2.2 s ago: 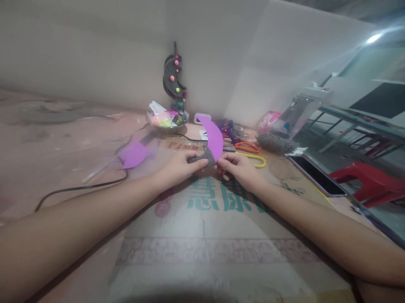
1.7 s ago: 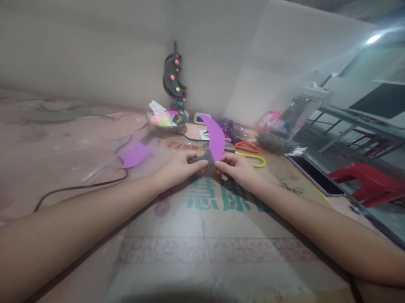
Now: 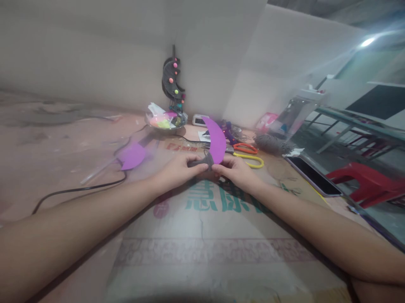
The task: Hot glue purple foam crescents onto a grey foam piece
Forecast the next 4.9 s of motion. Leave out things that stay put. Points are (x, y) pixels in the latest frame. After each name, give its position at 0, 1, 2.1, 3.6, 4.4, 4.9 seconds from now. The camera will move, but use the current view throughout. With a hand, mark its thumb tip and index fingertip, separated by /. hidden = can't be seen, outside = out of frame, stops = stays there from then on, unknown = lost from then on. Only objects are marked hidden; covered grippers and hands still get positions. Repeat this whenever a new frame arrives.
purple and grey foam crescent: (217, 149) (224, 156) (214, 178) (215, 172) (213, 174) (210, 173)
blue hot glue gun: (227, 131) (227, 131) (227, 131) (224, 130) (254, 127) (242, 167)
left hand: (208, 166)/(205, 172) (210, 175)/(208, 179) (203, 155)/(198, 167) (202, 151)/(192, 165) (201, 153)/(193, 165) (198, 152)/(192, 161)
right hand: (212, 166)/(215, 171) (214, 163)/(218, 168) (221, 167)/(220, 166) (226, 141)/(229, 134) (237, 138)/(237, 138) (232, 173)/(234, 174)

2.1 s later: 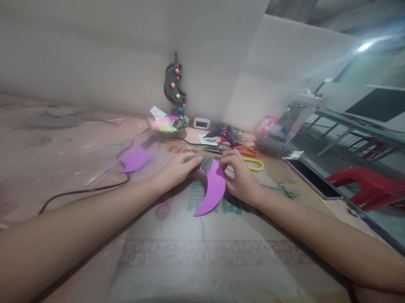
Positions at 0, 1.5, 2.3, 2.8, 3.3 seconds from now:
blue hot glue gun: (225, 134) (224, 133) (254, 131) (242, 169) (239, 172)
left hand: (204, 157)/(199, 170) (203, 154)/(193, 168) (202, 156)/(194, 167) (199, 155)/(193, 164) unknown
right hand: (221, 169)/(221, 168) (226, 144)/(229, 137) (237, 141)/(237, 140) (233, 175)/(235, 177) (231, 178)/(234, 176)

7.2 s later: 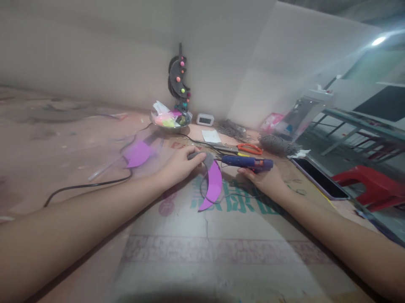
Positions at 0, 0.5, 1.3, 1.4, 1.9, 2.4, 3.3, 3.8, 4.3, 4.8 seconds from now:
purple and grey foam crescent: hidden hidden (218, 175) (219, 175) (218, 175) (216, 164) (216, 177) (215, 178) (216, 180) (217, 185)
blue hot glue gun: (247, 164) (248, 163) (263, 134) (253, 127) (226, 129) stops
right hand: (238, 167)/(242, 168) (238, 166)/(241, 166) (257, 137)/(249, 145) (247, 132)/(244, 137) (223, 133)/(226, 134) (234, 148)/(235, 153) (240, 151)/(240, 148) (224, 167)/(220, 157) (230, 167)/(230, 170) (228, 164)/(228, 167)

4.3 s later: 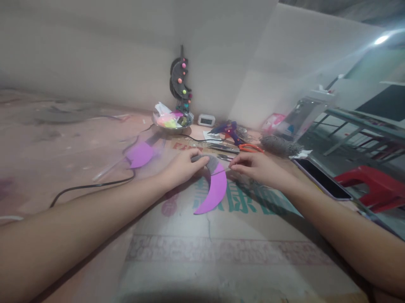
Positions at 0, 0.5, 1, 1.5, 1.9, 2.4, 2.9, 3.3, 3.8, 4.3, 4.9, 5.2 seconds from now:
purple and grey foam crescent: (218, 180) (219, 186) (221, 190) (221, 192) (222, 193) (224, 178) (227, 180) (229, 181) (229, 185) (229, 185) (228, 179) (229, 180)
left hand: (209, 158)/(202, 166) (214, 165)/(207, 173) (216, 167)/(208, 175) (217, 169)/(210, 177) (217, 171)/(210, 178) (213, 157)/(203, 167) (214, 159)/(205, 168) (215, 162)/(206, 171) (216, 166)/(211, 174) (216, 167)/(212, 175) (213, 160)/(208, 168) (215, 163)/(207, 172)
right hand: (232, 168)/(232, 171) (230, 164)/(229, 167) (230, 164)/(228, 166) (230, 164)/(228, 166) (229, 163)/(229, 166) (240, 153)/(237, 149) (223, 167)/(220, 172) (231, 159)/(226, 164) (229, 162)/(230, 168) (228, 163)/(229, 169) (227, 164)/(225, 170) (223, 168)/(227, 176)

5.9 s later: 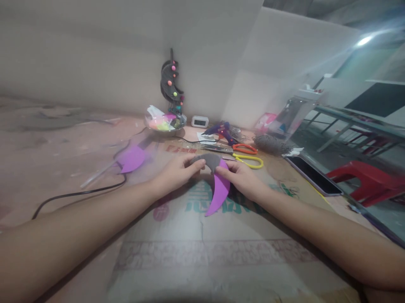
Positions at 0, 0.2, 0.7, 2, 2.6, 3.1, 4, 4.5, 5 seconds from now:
small dark grey foam scrap: hidden hidden hidden hidden (230, 163) (216, 170) (212, 172) stops
right hand: (216, 168)/(216, 177) (218, 164)/(216, 175) (213, 171)/(215, 178) (247, 140)/(240, 142) (220, 169)/(224, 175) (229, 169)/(216, 159) (225, 172)/(213, 164) (225, 173)/(211, 165) (224, 174)/(211, 167)

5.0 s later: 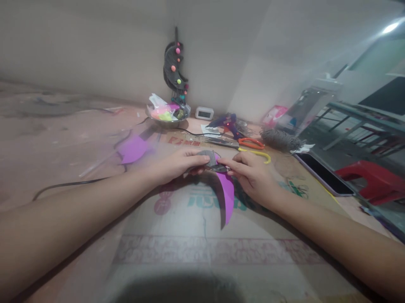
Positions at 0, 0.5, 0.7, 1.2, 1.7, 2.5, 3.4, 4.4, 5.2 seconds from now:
purple and grey foam crescent: (226, 179) (229, 180) (230, 179) (228, 179) (226, 179) (231, 172) (223, 166) (215, 146) (222, 161)
small dark grey foam scrap: (218, 168) (222, 166) (228, 163) (220, 168) (219, 169) hidden hidden hidden hidden
left hand: (211, 160)/(202, 171) (212, 160)/(203, 171) (212, 160)/(202, 171) (210, 160)/(202, 171) (210, 161)/(202, 172) (213, 160)/(202, 171) (210, 152)/(198, 164) (197, 139)/(195, 148) (204, 148)/(199, 159)
right hand: (230, 168)/(216, 161) (233, 168)/(220, 159) (237, 167)/(224, 154) (232, 169)/(219, 161) (232, 170)/(219, 163) (243, 150)/(237, 139) (222, 169)/(227, 178) (211, 231)/(185, 198) (225, 157)/(228, 169)

